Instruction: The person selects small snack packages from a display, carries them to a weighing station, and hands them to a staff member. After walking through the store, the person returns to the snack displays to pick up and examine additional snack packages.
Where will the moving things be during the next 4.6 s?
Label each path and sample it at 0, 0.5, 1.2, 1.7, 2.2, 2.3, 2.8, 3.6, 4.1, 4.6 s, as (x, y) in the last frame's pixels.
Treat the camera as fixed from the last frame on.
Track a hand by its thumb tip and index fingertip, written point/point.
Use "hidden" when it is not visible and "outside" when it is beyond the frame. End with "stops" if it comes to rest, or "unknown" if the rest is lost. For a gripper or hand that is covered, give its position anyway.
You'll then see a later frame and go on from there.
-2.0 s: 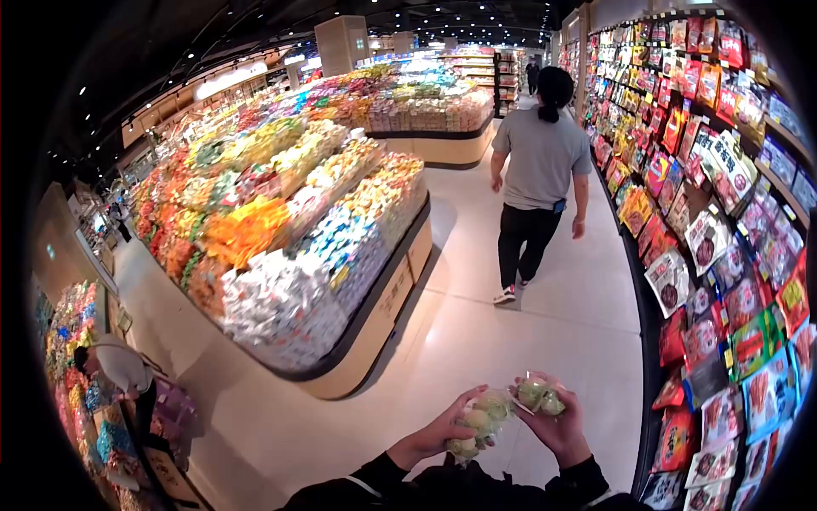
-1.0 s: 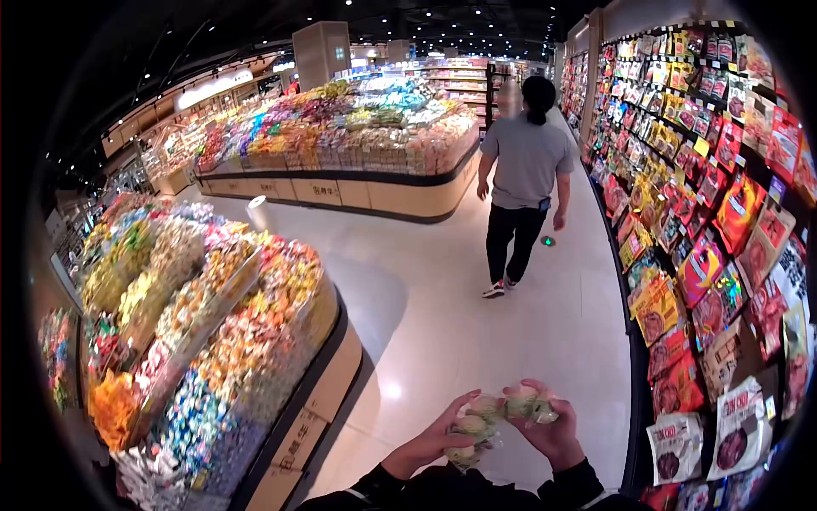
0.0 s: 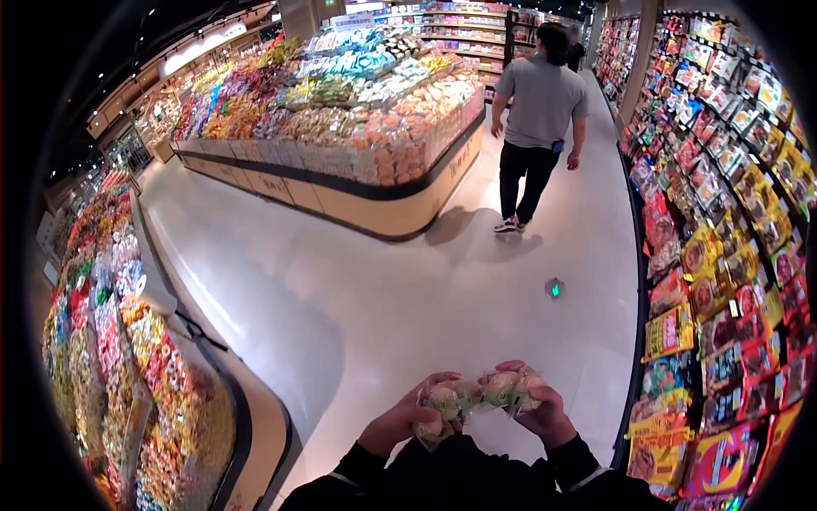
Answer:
bunch of wrapped pale green round pastries: (442, 409) (538, 189) (503, 101) (521, 76) (505, 63) (502, 61) (491, 56) (474, 53) (473, 52) (465, 53)
small handful of wrapped pale green pastries: (512, 390) (582, 217) (550, 106) (577, 101) (537, 70) (533, 70) (518, 62) (475, 57) (458, 57) (456, 58)
left hand: (436, 415)/(459, 375) (541, 179)/(549, 183) (500, 96)/(496, 100) (520, 72)/(519, 75) (505, 60)/(500, 64) (502, 58)/(497, 62) (491, 54)/(485, 56) (473, 51)/(468, 55) (473, 49)/(469, 55) (467, 50)/(459, 57)
right hand: (534, 384)/(500, 364) (598, 190)/(578, 186) (551, 87)/(541, 90) (575, 86)/(572, 88) (536, 59)/(532, 60) (532, 59)/(528, 60) (516, 53)/(511, 54) (474, 49)/(471, 53) (457, 50)/(456, 53) (458, 53)/(455, 55)

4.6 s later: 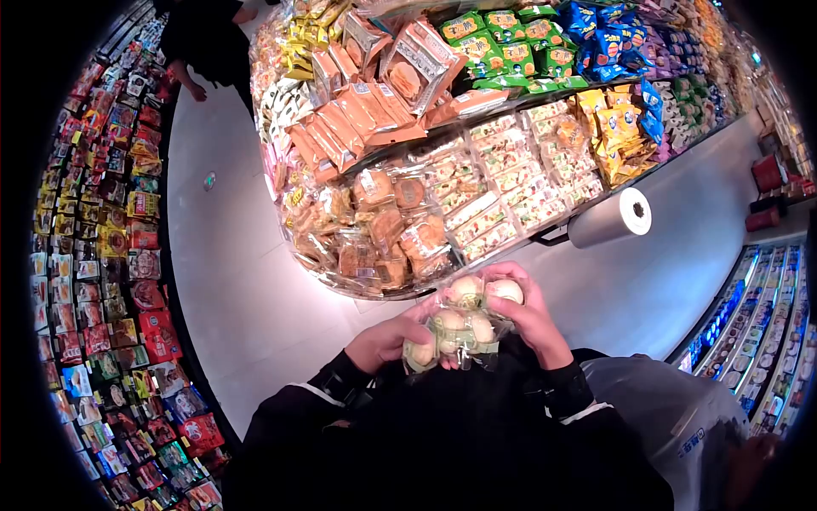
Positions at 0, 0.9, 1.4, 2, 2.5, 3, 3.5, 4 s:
bunch of wrapped pale green round pastries: (447, 332) (445, 246) (411, 241) (392, 260) (401, 245) (384, 270) (388, 276) (384, 279)
small handful of wrapped pale green pastries: (498, 294) (469, 218) (466, 239) (466, 239) (466, 233) (458, 200) (459, 195) (448, 195)
left hand: (425, 335)/(463, 290) (419, 256)/(432, 221) (393, 248)/(402, 219) (369, 274)/(378, 241) (376, 255)/(379, 227) (365, 286)/(371, 253) (373, 289)/(371, 253) (370, 291)/(368, 256)
right hand: (490, 296)/(487, 270) (485, 199)/(478, 189) (471, 184)/(467, 176) (489, 175)/(494, 165) (474, 241)/(465, 213) (457, 203)/(469, 184) (458, 194)/(469, 176) (456, 197)/(468, 192)

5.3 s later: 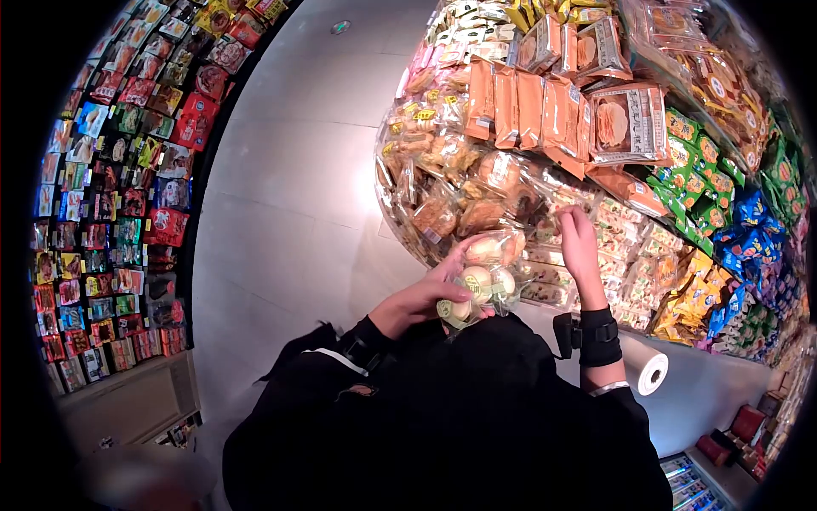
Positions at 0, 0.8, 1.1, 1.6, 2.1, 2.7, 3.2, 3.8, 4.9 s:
bunch of wrapped pale green round pastries: (479, 281) (486, 297) (511, 294) (506, 299) (518, 276) (499, 266) (512, 286) (523, 263) (529, 244)
wrapped pale green round pastry: hidden (509, 263) (568, 256) (574, 238) hidden hidden hidden hidden hidden
wrapped pale green round pastry: hidden hidden hidden hidden (549, 267) (578, 220) hidden hidden hidden
left hand: (472, 295)/(488, 237) (484, 291)/(504, 245) (512, 289)/(533, 256) (507, 294)/(526, 269) (522, 266)/(541, 247) (495, 253)/(517, 229) (535, 266)/(548, 234) (527, 238)/(539, 242) (526, 255)/(523, 231)
right hand: (559, 213)/(558, 217) (521, 261)/(521, 230) (586, 249)/(584, 245) (584, 231)/(588, 225) (562, 269)/(566, 242) (578, 210)/(591, 198) (559, 263)/(568, 237) (568, 262)/(575, 238) (549, 260)/(549, 250)

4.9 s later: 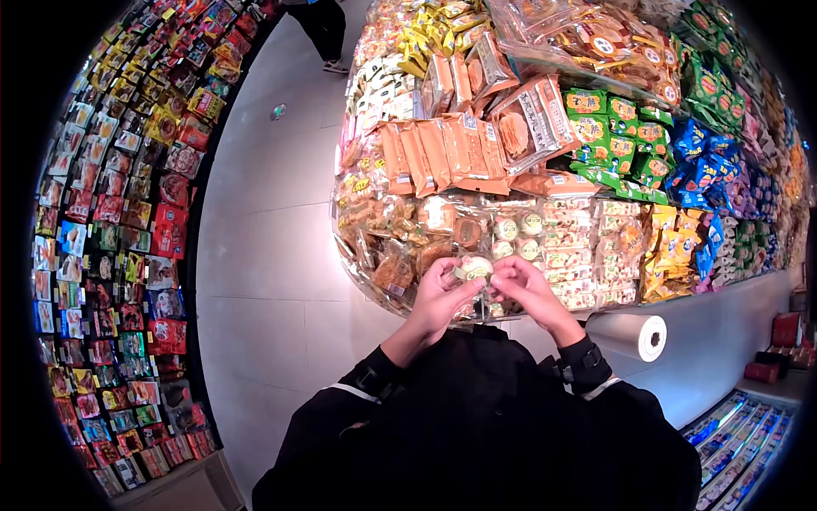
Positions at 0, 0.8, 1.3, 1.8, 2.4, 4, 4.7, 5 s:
bunch of wrapped pale green round pastries: (474, 270) (528, 211) hidden hidden hidden hidden hidden hidden
left hand: (473, 280)/(466, 260) (442, 291)/(459, 285) (454, 307)/(471, 306) (540, 334)/(565, 348) (417, 454)/(464, 428) unknown
right hand: (495, 277)/(494, 268) (512, 203)/(530, 204) (503, 264)/(506, 260) (500, 392)/(530, 351) (436, 499)/(425, 477) unknown

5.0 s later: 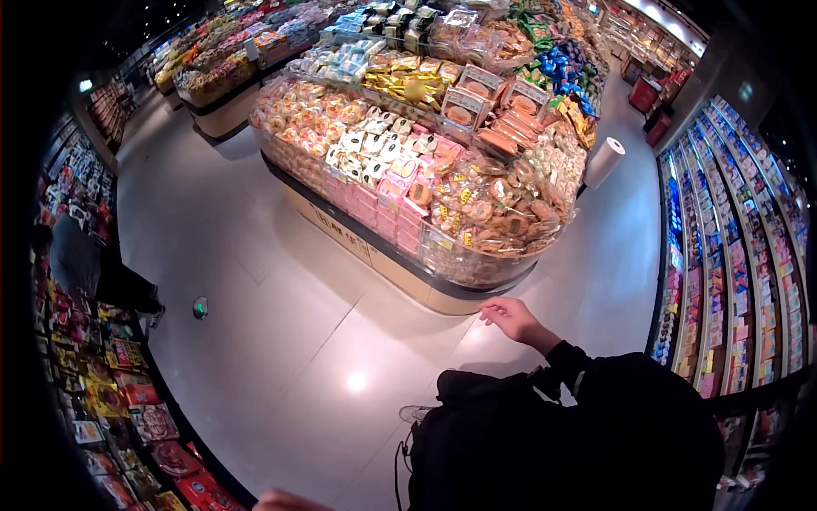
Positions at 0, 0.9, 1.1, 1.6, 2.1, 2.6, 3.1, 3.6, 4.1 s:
square brown pastry in clear wrapper: (426, 172) (426, 172) (426, 172) (442, 172) (487, 204) (544, 206) (535, 205) (554, 197) (559, 195)
round brown pastry in clear wrapper: (419, 195) (419, 195) (419, 195) (422, 192) (426, 188) (480, 193) (480, 202) (480, 205) (489, 191)

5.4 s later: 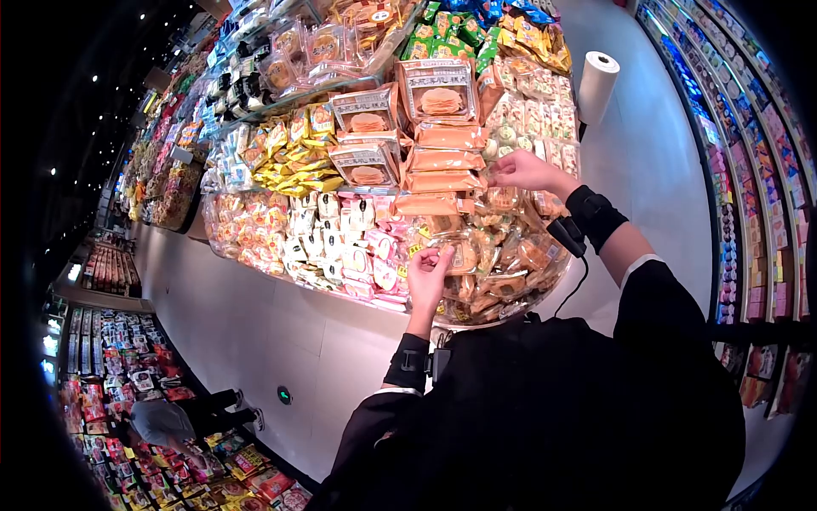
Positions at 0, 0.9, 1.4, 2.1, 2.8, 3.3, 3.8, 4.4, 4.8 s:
square brown pastry in clear wrapper: (549, 204) (549, 204) (549, 204) (549, 204) (545, 202) (562, 174) (579, 203) (555, 193) (539, 196)
left hand: (449, 248)/(438, 250) (404, 275)/(404, 273) (412, 319)/(413, 321) (448, 372)/(449, 361) (472, 316)/(467, 299) (545, 245)/(527, 229) (577, 187)/(553, 172) (581, 211)/(562, 209) (525, 256)/(509, 264)
right hand: (493, 180)/(493, 172) (560, 150)/(549, 151) (650, 312)/(646, 310) (600, 402)/(601, 400) (560, 210)/(544, 178) (579, 153)/(555, 157) (589, 171)/(571, 178) (562, 174)/(550, 157) (548, 179)/(535, 166)

